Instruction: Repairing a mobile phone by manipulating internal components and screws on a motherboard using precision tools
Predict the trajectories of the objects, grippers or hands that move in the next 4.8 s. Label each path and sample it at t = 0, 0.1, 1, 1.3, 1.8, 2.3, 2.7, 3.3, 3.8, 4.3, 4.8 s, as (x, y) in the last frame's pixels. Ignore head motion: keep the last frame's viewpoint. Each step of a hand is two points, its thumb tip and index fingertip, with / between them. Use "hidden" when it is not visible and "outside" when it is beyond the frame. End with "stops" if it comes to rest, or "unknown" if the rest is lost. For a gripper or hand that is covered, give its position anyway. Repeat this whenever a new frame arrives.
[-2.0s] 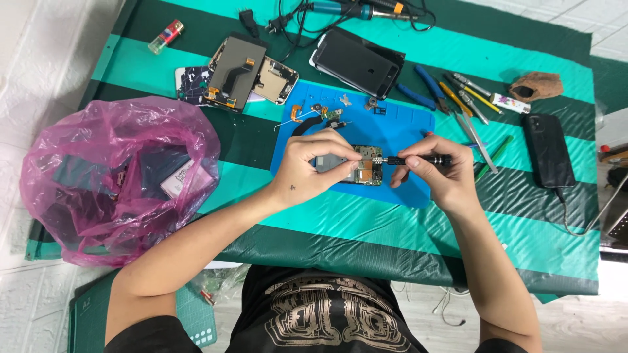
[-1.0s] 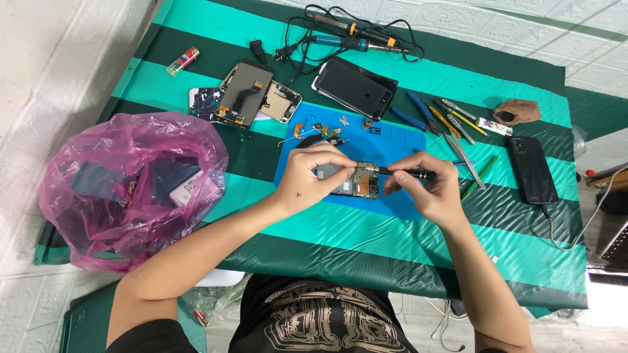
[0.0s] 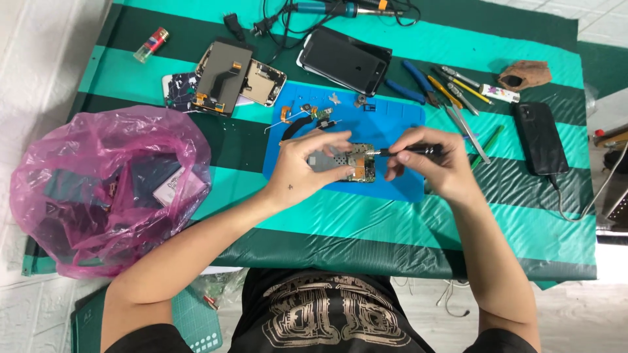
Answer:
black precision screwdriver: (404, 151) (407, 150) (393, 153) (391, 153) (386, 152) (379, 158) stops
left hand: (349, 166)/(351, 133) (345, 165)/(353, 137) (351, 186)/(358, 179) stops
right hand: (394, 156)/(389, 151) (400, 154)/(396, 151) (381, 153)/(382, 153) (377, 155)/(380, 155) (375, 159)/(367, 146) (384, 164)/(387, 158) (375, 162)/(384, 157) (366, 162)/(385, 153) (376, 172)/(383, 147) (375, 165)/(385, 157) (371, 162)/(391, 154)

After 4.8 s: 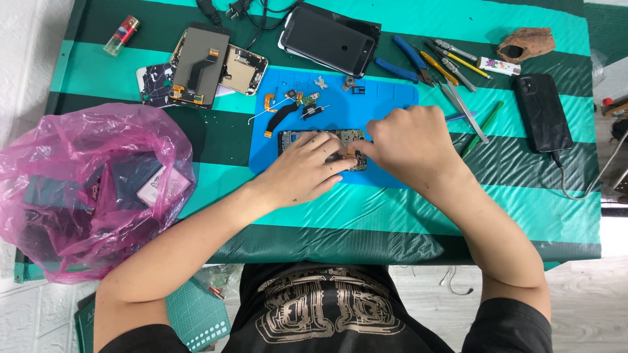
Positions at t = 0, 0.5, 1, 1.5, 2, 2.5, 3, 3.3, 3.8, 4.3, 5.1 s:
black precision screwdriver: (370, 144) (370, 144) (370, 144) (371, 144) (369, 145) (368, 146) hidden hidden hidden (405, 120) (390, 129)
left hand: (341, 176)/(349, 166) (339, 176)/(348, 166) (340, 176)/(349, 165) (339, 176)/(347, 166) (340, 176)/(348, 166) (338, 176)/(350, 165) (339, 176)/(349, 163) (340, 175)/(350, 162) (340, 176)/(349, 164) (324, 172)/(330, 134) (321, 180)/(332, 128)
right hand: (362, 148)/(383, 139) (370, 152)/(379, 140) (366, 148)/(388, 143) (372, 157)/(377, 137) (369, 145)/(389, 142) (370, 160)/(378, 138) (371, 156)/(377, 149) (370, 153)/(373, 145) (371, 153)/(374, 146) (399, 120)/(393, 110) (392, 141)/(388, 120)

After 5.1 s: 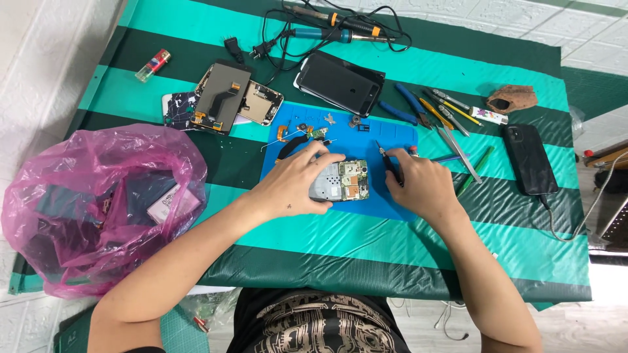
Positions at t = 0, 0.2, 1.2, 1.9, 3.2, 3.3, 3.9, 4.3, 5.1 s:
red-capped metal screwdriver: (420, 155) (420, 155) (420, 155) (420, 155) (420, 155) (420, 155) (420, 155) (420, 155) (419, 173)
thin white antenna cable: hidden hidden hidden hidden (325, 141) (325, 141) (322, 142) (330, 133) (362, 173)
left hand: (326, 208)/(340, 160) (326, 204)/(340, 156) (329, 194)/(341, 149) (326, 213)/(336, 170) (309, 146)/(322, 136) (310, 148)/(321, 136) (311, 148)/(322, 129) (313, 139)/(322, 117) (347, 187)/(346, 158)
right hand: (392, 176)/(389, 157) (386, 173)/(384, 152) (396, 182)/(372, 158) (411, 171)/(397, 161) (409, 170)/(395, 159) (410, 172)/(396, 159) (420, 164)/(408, 153) (466, 152)/(454, 150) (381, 183)/(384, 160)

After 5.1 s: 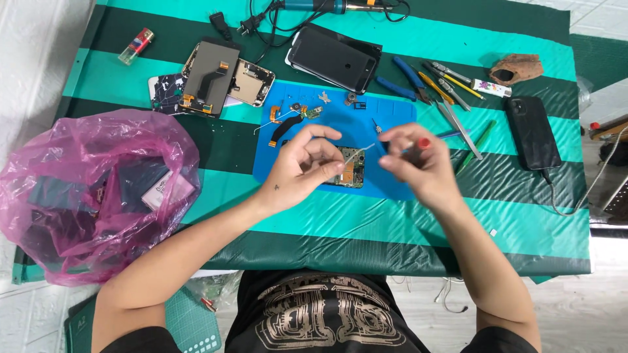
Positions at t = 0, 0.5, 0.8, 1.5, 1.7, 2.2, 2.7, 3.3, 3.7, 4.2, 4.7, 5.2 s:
opened phone chassis with motherboard: (324, 166) (324, 166) (325, 166) (341, 174) (350, 179) (359, 185) (363, 186) (366, 184) (369, 173) (369, 160) stops
red-capped metal screwdriver: (414, 151) (421, 148) (425, 142) (420, 145) (420, 144) (396, 148) (395, 145) (397, 145) (400, 144) (395, 150) (392, 153) (405, 145)
thin white antenna cable: (358, 153) (361, 156) (383, 163) (386, 163) (386, 154) hidden hidden hidden hidden hidden hidden (366, 160)
left hand: (342, 167)/(342, 137) (348, 172)/(350, 152) (325, 184)/(337, 149) (348, 187)/(337, 151) (338, 179)/(339, 159) (349, 169)/(370, 137) (350, 175)/(354, 138) (333, 180)/(362, 146) (350, 193)/(345, 153) (364, 189)/(361, 149) (358, 171)/(364, 169) (355, 164)/(360, 156)
right hand: (379, 162)/(381, 138) (378, 149)/(379, 142) (387, 139)/(388, 126) (379, 148)/(385, 141) (383, 149)/(384, 138) (379, 157)/(376, 147) (377, 159)/(380, 148) (376, 160)/(382, 147) (379, 164)/(384, 147) (367, 174)/(377, 149) (360, 174)/(371, 151) (374, 159)/(377, 151)

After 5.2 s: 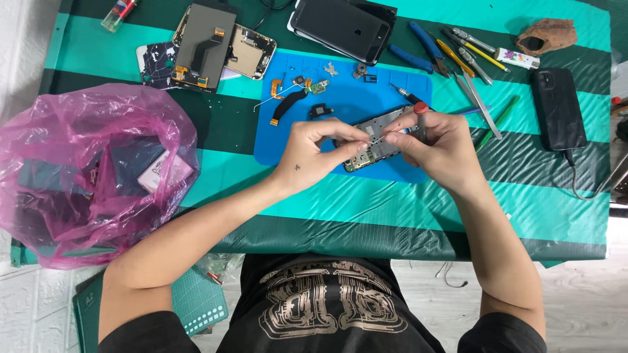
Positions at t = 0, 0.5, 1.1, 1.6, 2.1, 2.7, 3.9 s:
red-capped metal screwdriver: (421, 124) (396, 140) (428, 125) (395, 157) stops
thin white antenna cable: (377, 140) (362, 162) (354, 139) (356, 146) stops
left hand: (365, 146)/(371, 136) (363, 163)/(376, 134) (354, 146)/(361, 122) (354, 152)/(363, 142) stops
right hand: (385, 139)/(389, 130) (365, 157)/(366, 152) (435, 96)/(403, 129) (393, 164)/(395, 160) (374, 164)/(369, 157) (374, 164)/(367, 162) (373, 164)/(365, 160)

